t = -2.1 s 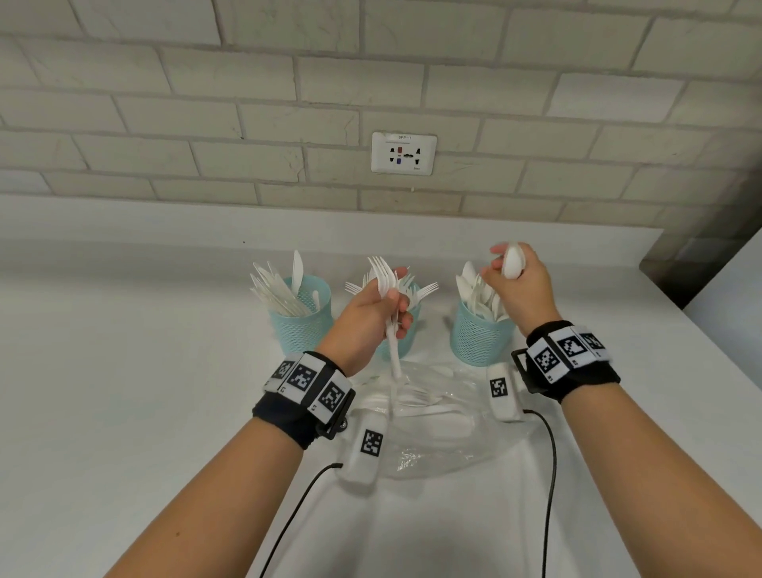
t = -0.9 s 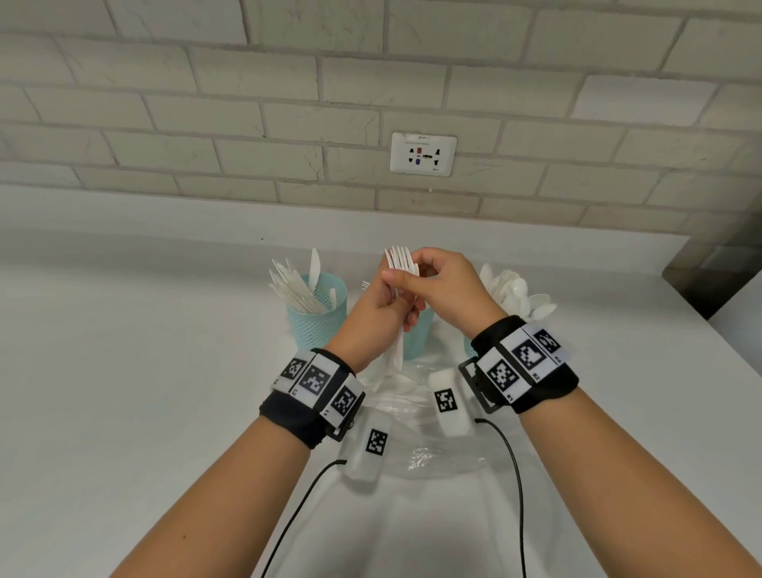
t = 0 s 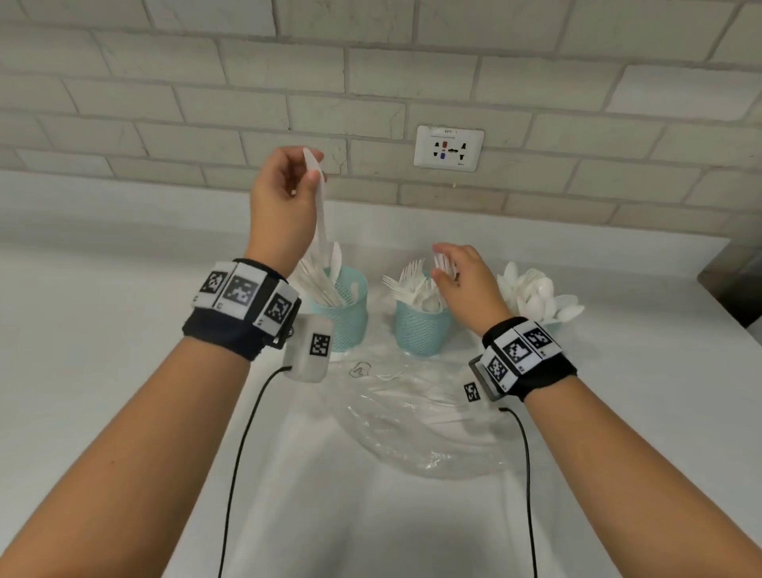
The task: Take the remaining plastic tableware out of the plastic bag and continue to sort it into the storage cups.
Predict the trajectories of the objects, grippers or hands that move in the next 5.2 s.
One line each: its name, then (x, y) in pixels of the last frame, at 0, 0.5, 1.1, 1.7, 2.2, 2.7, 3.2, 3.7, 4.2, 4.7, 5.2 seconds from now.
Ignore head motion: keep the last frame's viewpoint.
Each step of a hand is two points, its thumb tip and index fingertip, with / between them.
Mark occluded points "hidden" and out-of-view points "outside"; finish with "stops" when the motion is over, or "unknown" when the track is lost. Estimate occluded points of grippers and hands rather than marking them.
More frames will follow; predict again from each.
clear plastic bag: (423, 417) (423, 417) (434, 409) (437, 407) (440, 410) (443, 402) (442, 407) (448, 419) (450, 410) (446, 414) (438, 417)
small bunch of white plastic forks: (443, 272) (430, 289) hidden hidden hidden hidden hidden hidden hidden hidden hidden
bunch of mixed white plastic cutlery: (417, 391) (417, 391) (417, 391) (417, 391) (454, 399) (459, 393) (453, 394) (466, 399) (486, 383) (444, 341) (447, 321)
left hand: (311, 174)/(318, 158) (347, 256)/(345, 249) (389, 407)/(386, 366) (397, 373)/(398, 358) (438, 412)/(423, 359) (430, 410)/(418, 364) (428, 407)/(414, 368) (443, 399)/(420, 385) (448, 374)/(458, 364) (448, 320)/(450, 334) (453, 303)/(454, 311)
right hand: (436, 267)/(435, 243) (435, 253)/(427, 241) (484, 402)/(488, 406) (480, 401)/(473, 392) (484, 388)/(471, 370) (481, 376)/(474, 335) (472, 383)/(451, 348) (496, 400)/(477, 367) (522, 339)/(494, 318) (506, 379)/(480, 355) (441, 274)/(450, 287)

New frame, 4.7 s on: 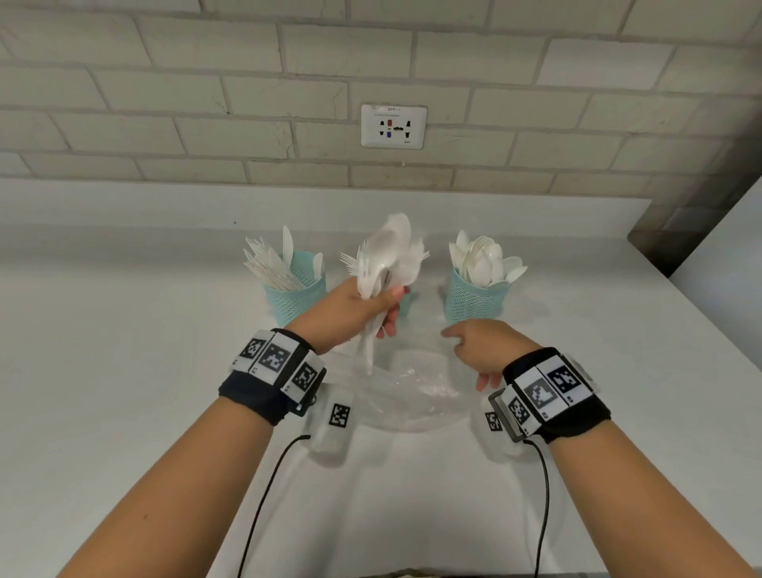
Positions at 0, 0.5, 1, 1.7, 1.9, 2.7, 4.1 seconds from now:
clear plastic bag: (411, 381) (398, 372) stops
bunch of mixed white plastic cutlery: (379, 284) (376, 267) (358, 274) (342, 271) (345, 270) (359, 278) (331, 273)
few white plastic forks: hidden (409, 244) (434, 231) (401, 254) hidden hidden hidden
pair of white plastic spoons: hidden (374, 236) (353, 246) (340, 243) (345, 241) (357, 252) (331, 250)
left hand: (403, 289)/(407, 304) (406, 272)/(407, 280) (377, 262)/(387, 281) (364, 264)/(382, 265) (370, 264)/(386, 265) (380, 266)/(394, 280) (350, 264)/(362, 276)
right hand: (463, 342)/(439, 324) (391, 244)/(401, 257) (450, 195)/(450, 196) (386, 248)/(401, 235) (394, 206)/(396, 198) (371, 218)/(374, 218) (386, 219)/(373, 206)

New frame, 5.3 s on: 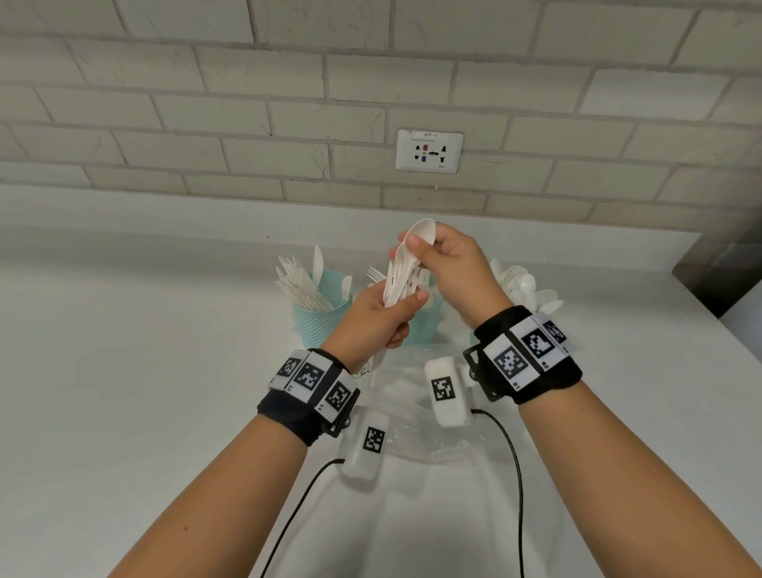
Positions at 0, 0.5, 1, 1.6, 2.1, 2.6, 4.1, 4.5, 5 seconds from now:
bunch of mixed white plastic cutlery: (393, 298) (411, 306) (422, 313) (442, 306) (394, 254) (403, 231) hidden (414, 284) (414, 284)
pair of white plastic spoons: (411, 253) (439, 247) (450, 261) (496, 249) (530, 255) (535, 253) (502, 288) (499, 286) hidden
white plastic knife: hidden hidden hidden (430, 265) (430, 265) (430, 265) hidden (430, 263) (330, 239)
left hand: (423, 294)/(411, 302) (442, 321)/(440, 314) (426, 278)/(460, 306) (450, 304)/(453, 320) (392, 242)/(413, 237) (409, 232)/(419, 219) (441, 254)/(446, 235) (416, 236)/(440, 232) (311, 196)/(336, 194)
right hand: (411, 238)/(400, 241) (438, 242)/(424, 236) (455, 253)/(440, 234) (507, 237)/(499, 215) (550, 233)/(530, 213) (545, 229)/(533, 227) (516, 280)/(503, 268) (514, 280)/(502, 269) (494, 271)/(492, 265)

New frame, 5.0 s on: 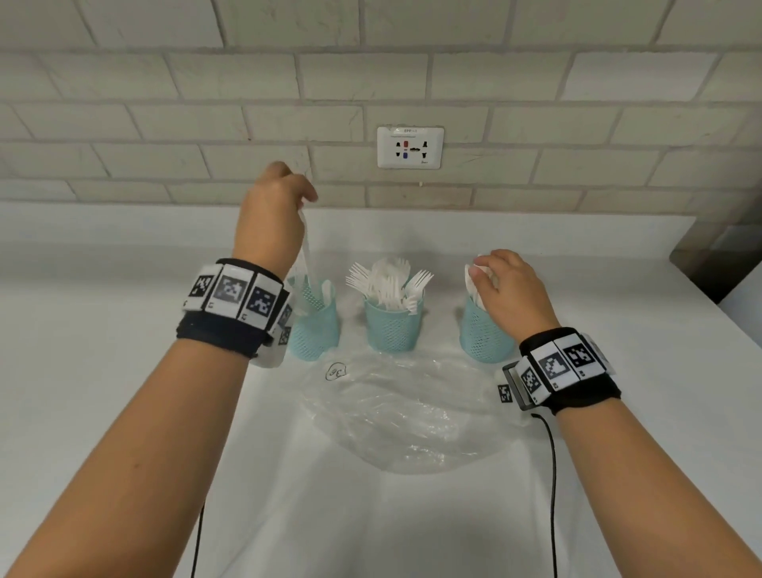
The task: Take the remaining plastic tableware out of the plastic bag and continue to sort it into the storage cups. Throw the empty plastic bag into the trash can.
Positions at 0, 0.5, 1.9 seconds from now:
clear plastic bag: (411, 411) (411, 411) (341, 377)
white plastic knife: (304, 244) (315, 261) (281, 290)
left hand: (282, 202)/(308, 197) (319, 249)/(324, 244) (347, 333)/(361, 320)
right hand: (476, 268)/(475, 261) (442, 274)/(440, 261) (406, 369)/(414, 340)

